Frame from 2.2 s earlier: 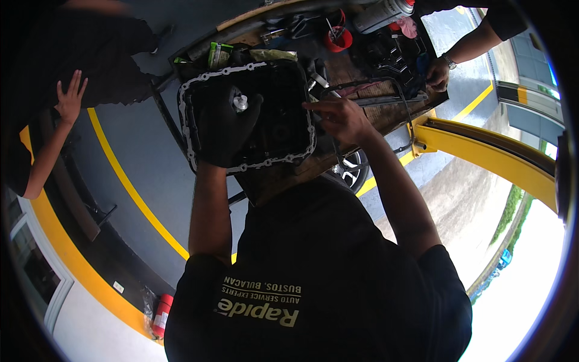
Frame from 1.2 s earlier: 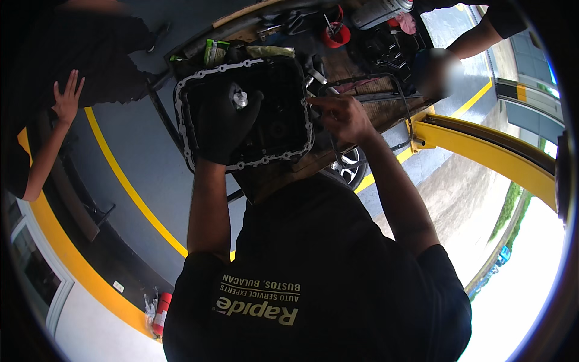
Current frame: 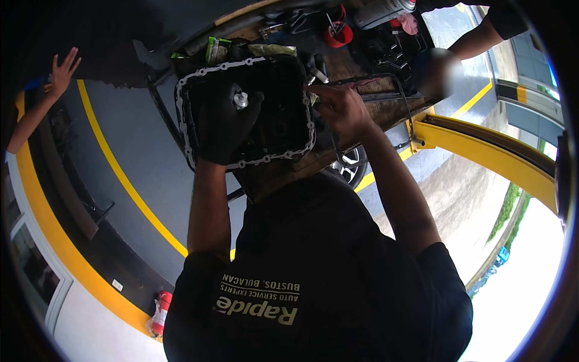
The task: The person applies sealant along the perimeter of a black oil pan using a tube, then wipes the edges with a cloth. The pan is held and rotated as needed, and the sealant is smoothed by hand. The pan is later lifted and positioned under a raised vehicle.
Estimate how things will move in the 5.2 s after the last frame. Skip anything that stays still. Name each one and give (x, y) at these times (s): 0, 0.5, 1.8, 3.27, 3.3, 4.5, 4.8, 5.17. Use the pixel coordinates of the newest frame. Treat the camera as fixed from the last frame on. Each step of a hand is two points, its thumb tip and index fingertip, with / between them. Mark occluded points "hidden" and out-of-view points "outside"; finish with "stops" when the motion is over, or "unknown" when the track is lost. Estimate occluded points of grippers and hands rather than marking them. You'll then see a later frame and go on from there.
silver sealant tube: (241, 100) (241, 98) (322, 290) (218, 163) (219, 161) (224, 146) stops
left hand: (260, 93)/(240, 93) (260, 93)/(243, 86) (335, 286)/(334, 284) (238, 159)/(218, 157) (239, 157)/(219, 155) (242, 141)/(224, 137) (244, 142)/(226, 136) (246, 142)/(226, 135)
right hand: (327, 110)/(307, 91) (324, 114)/(306, 92) (326, 316)/(349, 304) (309, 104)/(302, 82) (310, 105)/(302, 83) (312, 88)/(305, 75) (313, 88)/(307, 76) (310, 87)/(301, 75)

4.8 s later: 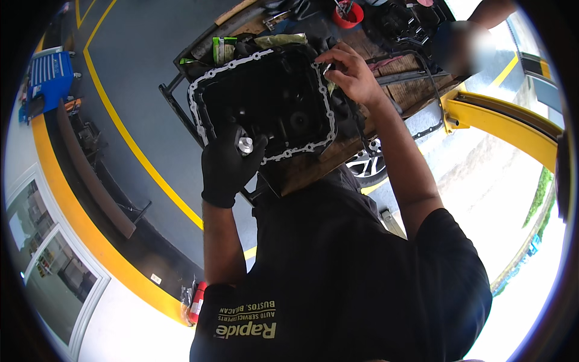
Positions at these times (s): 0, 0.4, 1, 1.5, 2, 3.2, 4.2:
left hand: (263, 139)/(244, 135) (265, 139)/(244, 133) (263, 142)/(242, 139) (262, 142)/(242, 141) (260, 144)/(240, 142) (258, 142)/(238, 146) (263, 141)/(244, 139)
right hand: (329, 74)/(321, 63) (326, 74)/(315, 62) (328, 69)/(315, 55) (326, 70)/(313, 55) (328, 70)/(315, 55) (320, 61)/(304, 47) (320, 65)/(306, 50)

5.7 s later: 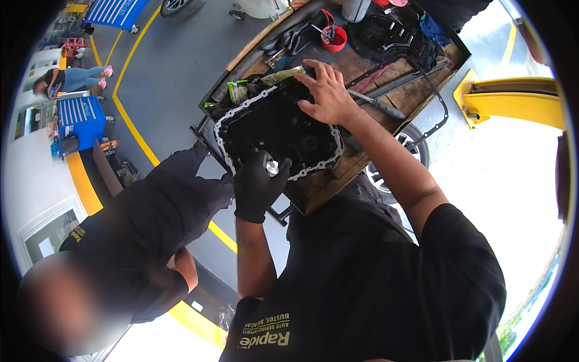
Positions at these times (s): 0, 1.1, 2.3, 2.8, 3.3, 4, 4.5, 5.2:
silver sealant tube: (272, 167) (212, 174) (214, 172) (216, 171) (216, 170) (228, 165) (247, 168) (240, 193)
left hand: (289, 161)/(271, 160) (223, 165)/(214, 171) (224, 165)/(217, 171) (226, 165)/(219, 165) (228, 164)/(220, 163) (237, 162)/(227, 163) (258, 165)/(247, 160) (254, 188)/(242, 190)
right hand: (304, 103)/(298, 74) (297, 101)/(302, 74) (295, 108)/(297, 76) (305, 102)/(308, 72) (307, 100)/(313, 72) (241, 214)/(227, 161) (266, 222)/(247, 169) (286, 110)/(290, 77)

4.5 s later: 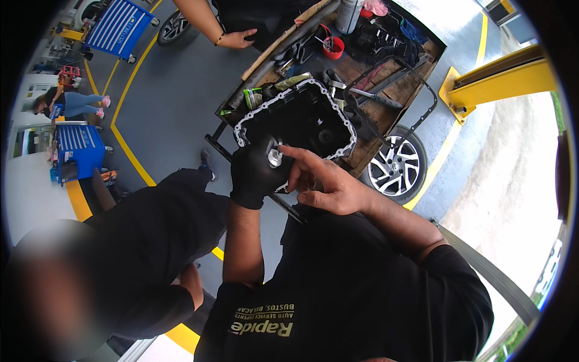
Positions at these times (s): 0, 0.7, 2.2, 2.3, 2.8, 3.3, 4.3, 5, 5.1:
silver sealant tube: (274, 157) (263, 189) (250, 175) (249, 175) (251, 176) (251, 177) (249, 175) (347, 197) (352, 194)
left hand: (284, 153)/(274, 149) (278, 182)/(265, 187) (264, 170)/(251, 171) (264, 171)/(251, 171) (265, 171)/(253, 172) (264, 170)/(251, 173) (265, 169)/(251, 172) (350, 201)/(348, 187) (355, 198)/(353, 182)
right hand: (302, 198)/(281, 147) (299, 112)/(299, 83) (297, 118)/(297, 90) (296, 118)/(296, 89) (298, 113)/(301, 84) (295, 119)/(292, 89) (336, 172)/(324, 142) (400, 195)/(400, 170) (408, 198)/(409, 175)

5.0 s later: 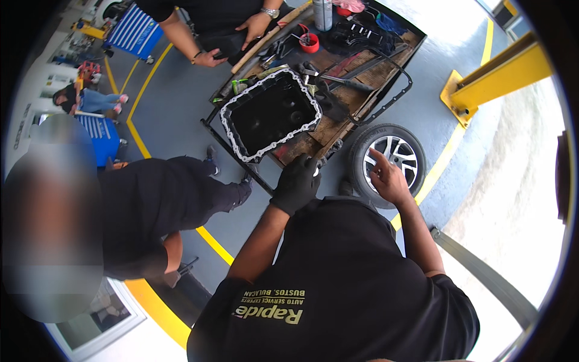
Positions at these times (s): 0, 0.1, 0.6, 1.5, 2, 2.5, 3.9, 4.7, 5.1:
silver sealant tube: (316, 170) (320, 167) (358, 156) (394, 195) (381, 195) (378, 197) (398, 172) (392, 167) (379, 168)
left hand: (319, 174)/(316, 160) (324, 171)/(320, 155) (372, 162)/(356, 135) (245, 72)/(242, 66) (273, 55)/(274, 51) (290, 49)/(288, 44) (297, 182)/(290, 182) (247, 165)/(245, 171) (215, 129)/(237, 129)
right hand: (375, 175)/(373, 149) (386, 180)/(385, 156) (359, 182)/(379, 136) (391, 207)/(417, 180) (378, 205)/(404, 180) (374, 210)/(402, 186) (394, 184)/(421, 161) (391, 178)/(412, 149) (376, 179)/(402, 152)

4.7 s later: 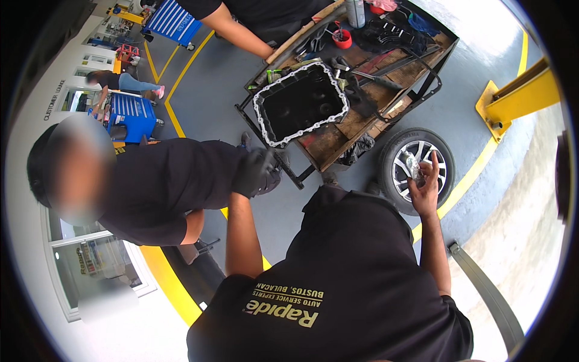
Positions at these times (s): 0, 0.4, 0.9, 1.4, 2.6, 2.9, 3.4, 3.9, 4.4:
silver sealant tube: (413, 168) (400, 168) (399, 148) (390, 138) (375, 170) (402, 167) (375, 175) (333, 188) (317, 133)
black oil pan: (300, 104) (307, 109) (299, 125) (293, 132) (300, 128) stops
left hand: (271, 152)/(270, 158) (245, 116)/(267, 118) (246, 151)/(267, 147) (231, 165)/(253, 161) (229, 120)/(229, 116) (243, 105)/(241, 103) (246, 109)/(244, 111) (342, 5)/(350, 4) (353, 4)/(358, 3)
right hand: (412, 180)/(434, 151) (396, 179)/(423, 153) (391, 158)/(424, 138) (385, 154)/(413, 126) (368, 180)/(403, 155) (395, 180)/(429, 157) (362, 183)/(405, 179) (318, 184)/(360, 207) (302, 134)/(345, 151)

